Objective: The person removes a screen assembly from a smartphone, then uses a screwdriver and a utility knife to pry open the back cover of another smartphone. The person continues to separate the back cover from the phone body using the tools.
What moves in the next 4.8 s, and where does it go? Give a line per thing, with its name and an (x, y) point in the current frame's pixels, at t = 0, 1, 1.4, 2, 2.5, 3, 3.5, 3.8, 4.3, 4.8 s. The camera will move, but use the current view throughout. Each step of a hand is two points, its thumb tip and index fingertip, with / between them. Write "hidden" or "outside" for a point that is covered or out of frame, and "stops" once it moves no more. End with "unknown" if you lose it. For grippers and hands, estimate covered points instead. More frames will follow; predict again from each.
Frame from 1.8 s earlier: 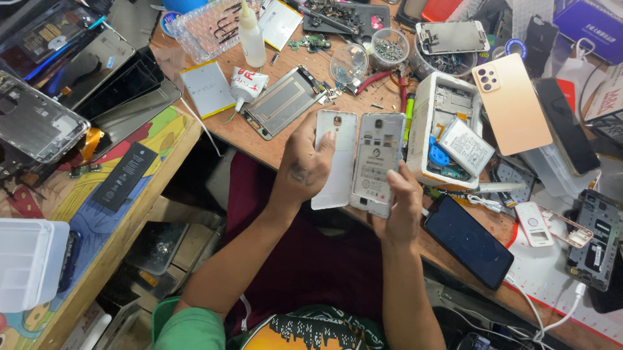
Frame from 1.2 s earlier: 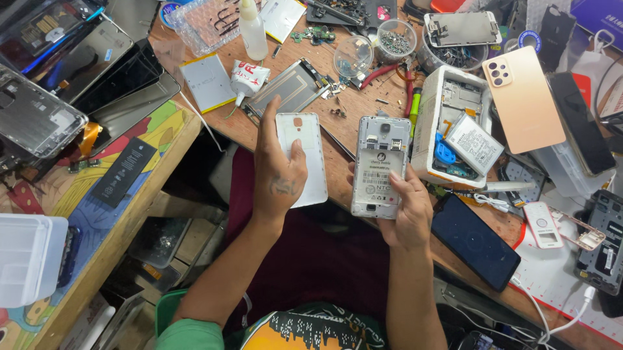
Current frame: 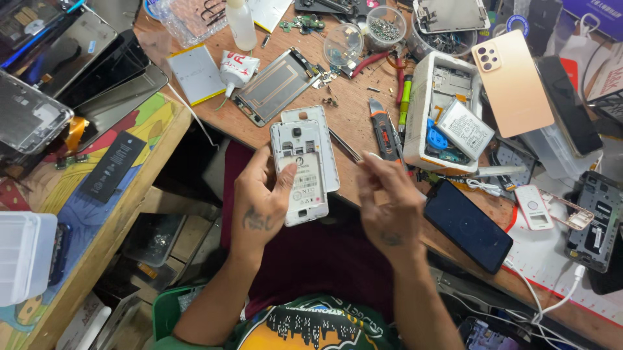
white smartphone body: (300, 172) (294, 165) (301, 171) (256, 156) (245, 155) (283, 168) (308, 153) (311, 152) (312, 159) (328, 173)
white phone back cover: (321, 146) (321, 146) (321, 146) (321, 146) (307, 145) (353, 112) stops
silver screwdriver with red cap: (399, 149) (396, 161) (401, 155) (396, 205) (399, 196) (402, 188) (404, 180) (401, 180) (395, 180) (387, 186)
left hand: (297, 164)/(291, 146) (288, 168)/(262, 131) (283, 170)/(260, 139) (234, 156)/(212, 133) (224, 153)/(203, 131) (266, 155)/(262, 135) (306, 131)/(315, 126) (337, 181)/(323, 129) (330, 191)/(326, 136) (339, 205)/(341, 153)
right hand: (358, 174)/(363, 155) (394, 173)/(403, 168) (405, 171)/(413, 166) (427, 188)/(432, 166) (292, 185)/(308, 152) (344, 145)/(347, 124) (431, 169)/(411, 150) (396, 167)/(397, 155) (385, 187)/(408, 159) (369, 192)/(404, 165)

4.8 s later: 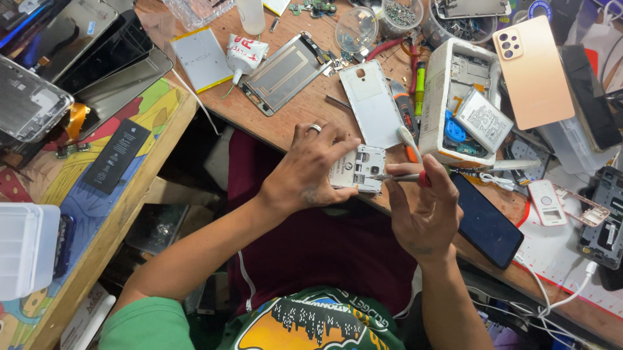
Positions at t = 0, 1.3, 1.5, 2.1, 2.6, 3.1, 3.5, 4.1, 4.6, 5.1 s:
silver screwdriver with red cap: (406, 178) (396, 183) (397, 183) (395, 181) (380, 176) (381, 174) (380, 173) (381, 180) (373, 177) (378, 174)
right hand: (387, 184)/(428, 157) (378, 186)/(411, 159) (379, 183)/(412, 159) (374, 183)/(408, 156) (357, 178)/(385, 156) (362, 180)/(382, 155) (373, 179)/(385, 155) (362, 185)/(382, 168) (368, 181)/(378, 153) (375, 178)/(392, 151)

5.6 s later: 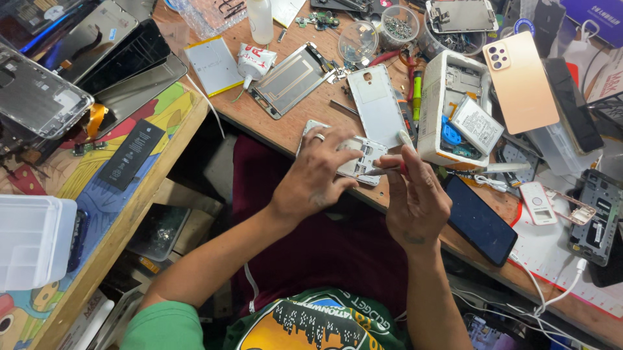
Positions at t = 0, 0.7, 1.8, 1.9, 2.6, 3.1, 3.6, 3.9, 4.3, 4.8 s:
silver screwdriver with red cap: (386, 171) (384, 167) (417, 172) (421, 173) (429, 172) (448, 179) (451, 175) (451, 172) (425, 173) (423, 172)
left hand: (356, 187)/(358, 156) (359, 192)/(362, 170) (359, 179)/(360, 174) (360, 177)/(361, 172) (355, 151)/(352, 152) (389, 186)/(384, 183) (398, 196)/(391, 162) (384, 195)/(374, 142) (376, 208)/(371, 155) (377, 210)/(371, 156)
right hand: (386, 172)/(405, 147) (376, 173)/(396, 148) (415, 174)/(453, 149) (419, 176)/(456, 151) (431, 174)/(469, 152) (454, 181)/(498, 167) (457, 179)/(500, 166) (451, 176)/(494, 162) (424, 176)/(457, 154) (421, 174)/(450, 152)

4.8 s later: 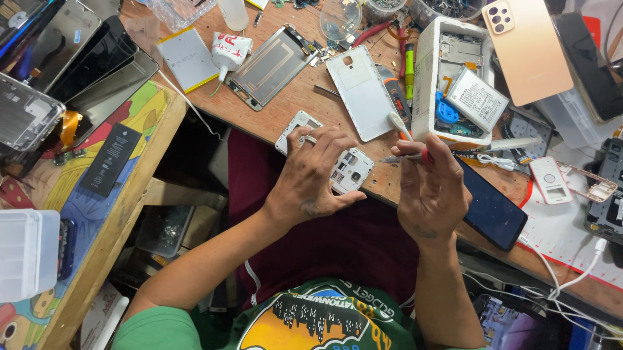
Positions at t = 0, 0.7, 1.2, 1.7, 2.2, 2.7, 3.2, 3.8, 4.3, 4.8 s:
silver screwdriver with red cap: (404, 158) (372, 146) (366, 144) (359, 145) (362, 144) (363, 146) (369, 145) (369, 136) stops
left hand: (364, 200)/(353, 144) (365, 200)/(346, 141) (365, 202)/(345, 141) (364, 202)/(345, 141) (365, 199)/(348, 143) (364, 199)/(347, 144) (358, 211)/(348, 146) (361, 198)/(348, 141) (345, 144)/(348, 140) (345, 145)/(348, 142)
right hand: (404, 161)/(430, 135) (372, 146)/(389, 119) (352, 148)/(373, 124) (356, 150)/(368, 122) (364, 145)/(376, 117) (363, 150)/(373, 126) (370, 141)/(383, 115) (371, 136)/(383, 109) (360, 140)/(377, 114) (359, 145)/(371, 124)

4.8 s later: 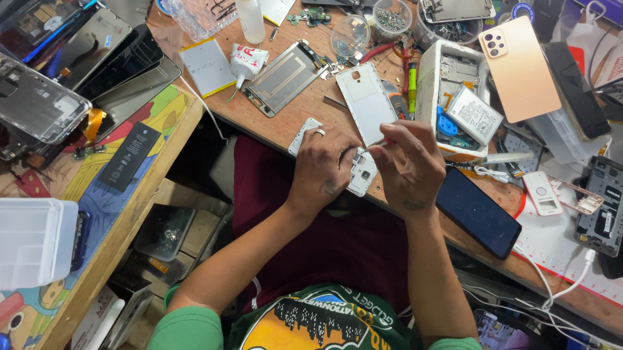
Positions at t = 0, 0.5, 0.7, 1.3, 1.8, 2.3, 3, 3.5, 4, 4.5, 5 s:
silver screwdriver with red cap: (384, 142) (381, 143) (381, 145) (382, 143) (381, 143) (383, 141) (393, 137) (402, 142) (441, 147) (441, 148) (395, 133)
left hand: (356, 149)/(359, 146) (355, 150)/(358, 145) (356, 149)/(359, 145) (355, 150)/(358, 146) (354, 150)/(359, 147) (355, 147)/(358, 145) (354, 148)/(359, 144) (366, 160)/(368, 149) (388, 170)/(390, 168) (362, 189)/(360, 144) (339, 175)/(321, 138)
right hand: (371, 148)/(383, 128) (372, 144)/(383, 125) (373, 144)/(385, 129) (372, 144)/(387, 124) (377, 141)/(388, 120) (378, 142)/(390, 120) (382, 141)/(416, 108) (396, 146)/(438, 115) (441, 150)/(493, 130) (434, 151)/(482, 130) (387, 137)/(418, 108)

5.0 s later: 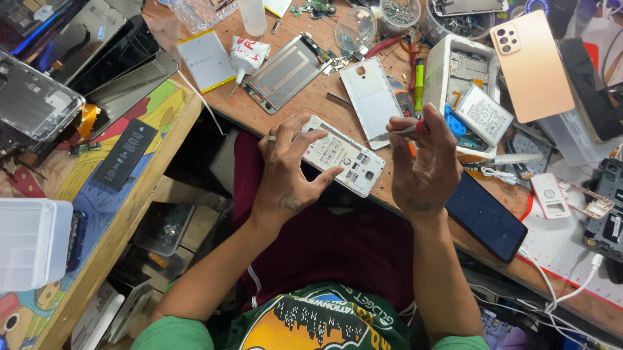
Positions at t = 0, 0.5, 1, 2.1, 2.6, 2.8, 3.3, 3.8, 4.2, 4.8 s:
white smartphone body: (339, 157) (332, 155) (325, 158) (323, 149) (322, 152) (320, 152) (318, 153) stops
silver screwdriver with red cap: (402, 131) (380, 122) (392, 132) (407, 146) (387, 141) (385, 141) (374, 140) (366, 143) stops
left hand: (342, 174)/(325, 135) (284, 152)/(277, 151) (322, 167)/(323, 173) (333, 130)/(341, 126) (348, 186)/(347, 133) (348, 186)/(346, 134) (346, 186)/(345, 136) (346, 184)/(346, 133) (357, 182)/(350, 131) (359, 184)/(347, 135)
right hand: (393, 136)/(427, 107) (375, 126)/(404, 95) (386, 135)/(422, 109) (403, 151)/(443, 126) (383, 145)/(410, 118) (381, 144)/(406, 117) (356, 143)/(385, 115) (354, 151)/(363, 120) (365, 145)/(370, 121) (353, 147)/(375, 115)

